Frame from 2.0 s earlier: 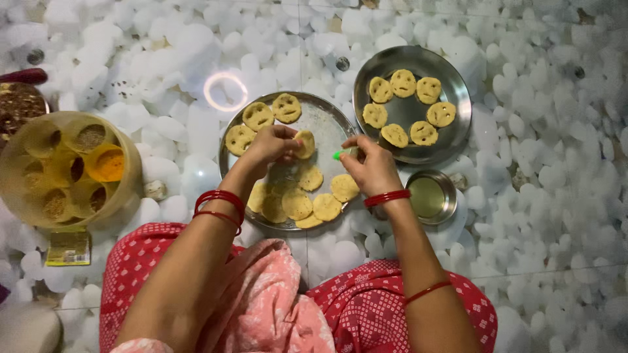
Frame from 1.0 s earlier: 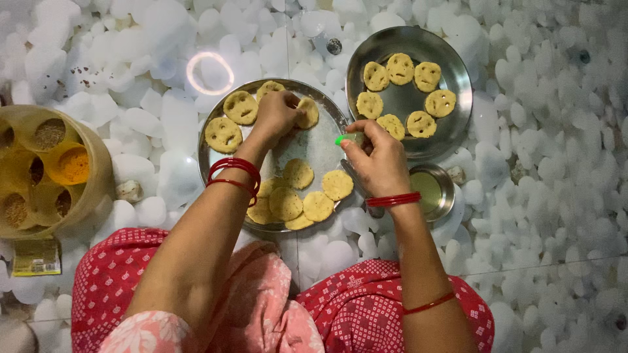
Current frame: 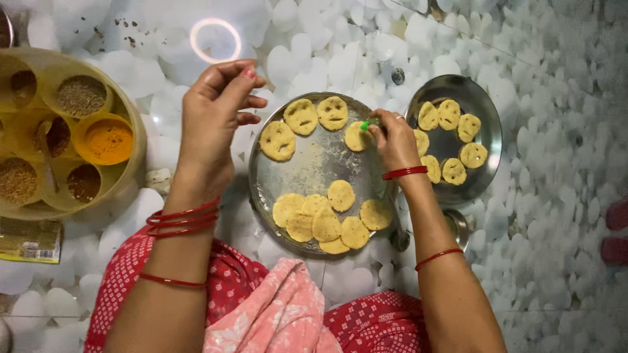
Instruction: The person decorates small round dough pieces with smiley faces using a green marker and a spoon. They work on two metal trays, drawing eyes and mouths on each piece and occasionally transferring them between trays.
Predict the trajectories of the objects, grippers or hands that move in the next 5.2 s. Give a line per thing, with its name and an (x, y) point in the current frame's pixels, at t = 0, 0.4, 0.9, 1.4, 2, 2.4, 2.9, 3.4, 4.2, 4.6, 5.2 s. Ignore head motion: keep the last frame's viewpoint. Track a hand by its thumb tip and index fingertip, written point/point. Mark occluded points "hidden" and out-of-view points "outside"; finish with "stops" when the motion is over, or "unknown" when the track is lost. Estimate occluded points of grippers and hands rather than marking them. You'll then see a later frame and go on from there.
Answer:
small green-tipped marker bottle: (371, 125) (366, 125) (363, 127) (366, 129) (379, 134) (374, 134) (368, 136) (407, 156) (485, 166) (500, 166) (440, 165)
round yellow dough piece: (341, 195) (341, 195) (341, 195) (341, 195) (341, 195) (341, 195) (341, 195) (341, 195) (360, 181) (369, 170) (368, 164)
left hand: (248, 74)/(252, 67) (249, 70)/(256, 66) (252, 71)/(259, 67) (254, 73)/(260, 68) (250, 72)/(257, 68) (252, 71)/(257, 69) (250, 73)/(256, 70) (321, 152)/(313, 140) (359, 190)/(356, 172) (373, 163)/(376, 157) (393, 136)/(389, 125)
right hand: (371, 128)/(375, 114) (368, 129)/(366, 116) (369, 132)/(364, 118) (372, 134)/(369, 131) (381, 136)/(383, 126) (376, 138)/(375, 128) (374, 141)/(370, 129) (410, 161)/(412, 151) (485, 175)/(493, 160) (502, 178)/(509, 160) (441, 170)/(446, 157)

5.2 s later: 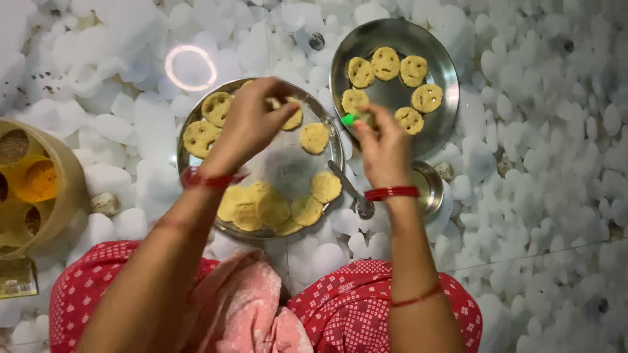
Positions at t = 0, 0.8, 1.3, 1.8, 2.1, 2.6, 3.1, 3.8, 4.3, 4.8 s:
small green-tipped marker bottle: (356, 120) (310, 131) (312, 134) (322, 139) (317, 140) (323, 140) (346, 134) (344, 116) (348, 115) (262, 141)
round yellow dough piece: (274, 210) (274, 210) (274, 210) (274, 210) (274, 210) (274, 210) hidden hidden (261, 141) (249, 148)
left hand: (294, 106)/(289, 96) (158, 115)/(166, 109) (150, 112)/(159, 106) (142, 107)/(154, 101) (140, 106)/(152, 101) (148, 111)/(157, 105) (267, 193)/(270, 180) (279, 211)/(277, 203) (262, 139)/(252, 131) (152, 120)/(148, 107)
right hand: (358, 124)/(360, 109) (311, 133)/(309, 121) (315, 138)/(316, 131) (323, 140)/(323, 128) (324, 144)/(317, 132) (322, 139)/(325, 130) (349, 137)/(352, 125) (346, 121)/(350, 104) (351, 121)/(355, 104) (265, 146)/(263, 130)

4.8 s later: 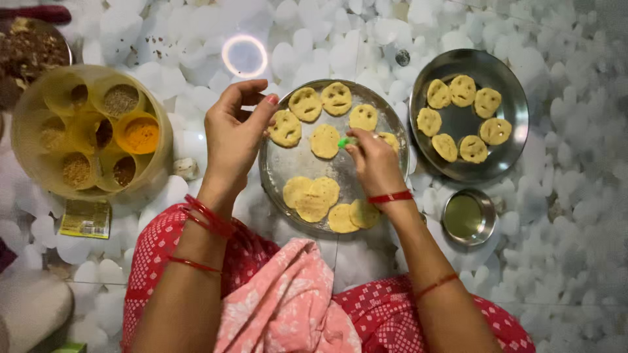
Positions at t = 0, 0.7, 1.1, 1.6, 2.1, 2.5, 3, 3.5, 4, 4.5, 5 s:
small green-tipped marker bottle: (347, 142) (323, 136) (325, 139) (345, 133) (334, 141) (336, 144) (354, 133) (427, 164) (440, 151) (457, 153) (464, 149)
round yellow dough piece: (312, 206) (312, 206) (312, 206) (312, 206) (312, 206) (312, 206) (312, 206) (312, 206) (321, 202) (331, 199) (358, 169)
left hand: (274, 101)/(269, 89) (235, 79)/(243, 71) (231, 74)/(240, 68) (230, 74)/(240, 71) (230, 72)/(239, 69) (232, 74)/(241, 71) (272, 102)/(271, 98) (324, 139)/(315, 129) (323, 202)/(324, 193) (329, 217)/(319, 210) (357, 160)/(354, 155)
right hand: (348, 147)/(351, 132) (333, 140)/(324, 128) (328, 139)/(327, 133) (347, 137)/(352, 128) (340, 146)/(338, 134) (340, 141)/(338, 145) (356, 134)/(360, 125) (430, 173)/(436, 157) (440, 162)/(448, 143) (456, 160)/(467, 142) (464, 157)/(475, 140)

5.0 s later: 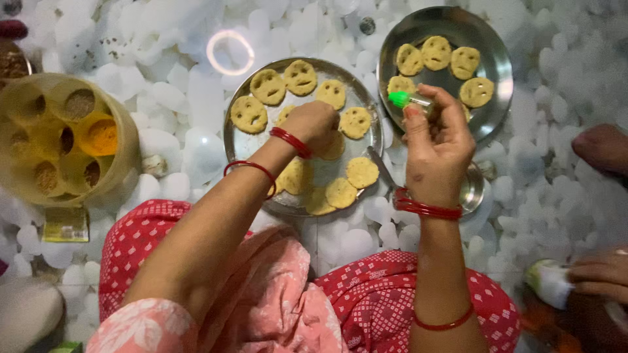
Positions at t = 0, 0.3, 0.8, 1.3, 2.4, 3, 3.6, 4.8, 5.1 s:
small green-tipped marker bottle: (409, 100) (367, 123) (329, 135) (331, 131) (359, 98) (368, 95) (346, 118) (323, 129) (318, 132)
left hand: (328, 136)/(326, 133) (308, 118)/(303, 102) (220, 93)/(224, 84) (219, 87)/(227, 82) (329, 133)/(329, 131) (326, 139)/(320, 134) (311, 126)/(303, 110) (217, 90)/(225, 85) (212, 82)/(222, 77)
right hand: (409, 109)/(420, 89) (370, 131)/(374, 116) (331, 138)/(331, 126) (335, 134)/(334, 121) (361, 103)/(366, 86) (367, 102)/(373, 85) (347, 124)/(348, 109) (322, 136)/(316, 123) (325, 139)/(321, 128)

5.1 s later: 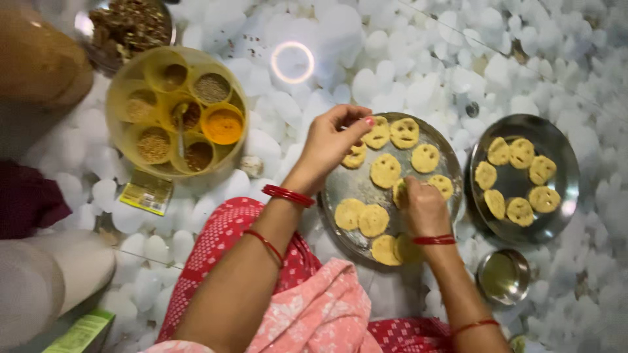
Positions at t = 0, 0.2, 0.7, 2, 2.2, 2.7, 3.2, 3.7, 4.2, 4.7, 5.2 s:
small green-tipped marker bottle: (405, 184) (407, 188) (411, 189) (407, 191) (409, 190) (412, 192) (423, 193) (419, 193) (441, 196) (434, 207) (474, 204)
left hand: (368, 121)/(370, 118) (371, 119)/(373, 116) (365, 116)/(368, 115) (366, 115)/(368, 114) (365, 115)/(367, 114) (365, 115)/(367, 114) (364, 114)/(368, 112) (365, 113)/(367, 112) (364, 114)/(367, 114) (379, 171)/(374, 161) (358, 210)/(356, 202)
right hand: (411, 193)/(409, 182) (410, 188)/(412, 181) (413, 191)/(418, 181) (418, 200)/(409, 186) (414, 189)/(415, 184) (413, 189)/(417, 185) (425, 196)/(428, 186) (422, 191)/(427, 187) (445, 196)/(444, 193) (434, 210)/(438, 202) (474, 207)/(478, 196)

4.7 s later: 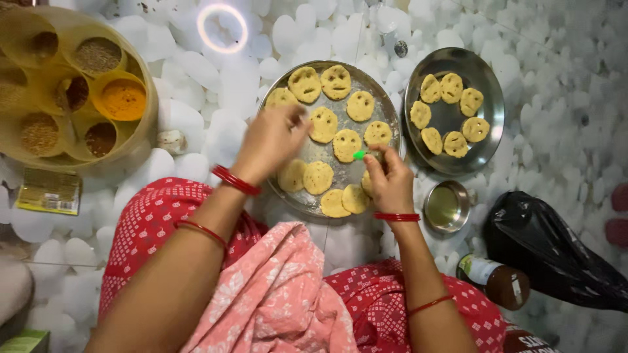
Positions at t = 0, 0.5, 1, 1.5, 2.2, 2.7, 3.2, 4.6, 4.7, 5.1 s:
small green-tipped marker bottle: (367, 155) (399, 144) (404, 143) (329, 162) (292, 137) (321, 144) (340, 159) (284, 131) (287, 135) (284, 130)
round yellow dough piece: (291, 176) (293, 170) (294, 165) (287, 150) (287, 150) (287, 150) (295, 149) (278, 146) stops
left hand: (307, 126)/(301, 117) (295, 171)/(292, 163) (296, 160)/(288, 149) (273, 135)/(264, 120) (269, 150)/(264, 138) (279, 140)/(280, 130) (286, 144)/(287, 133) (254, 89)/(256, 88) stops
right hand: (367, 158)/(370, 150) (399, 147)/(402, 136) (403, 145)/(409, 134) (326, 166)/(328, 151) (301, 142)/(294, 128) (322, 148)/(326, 136) (340, 165)/(345, 152) (289, 136)/(284, 129) stops

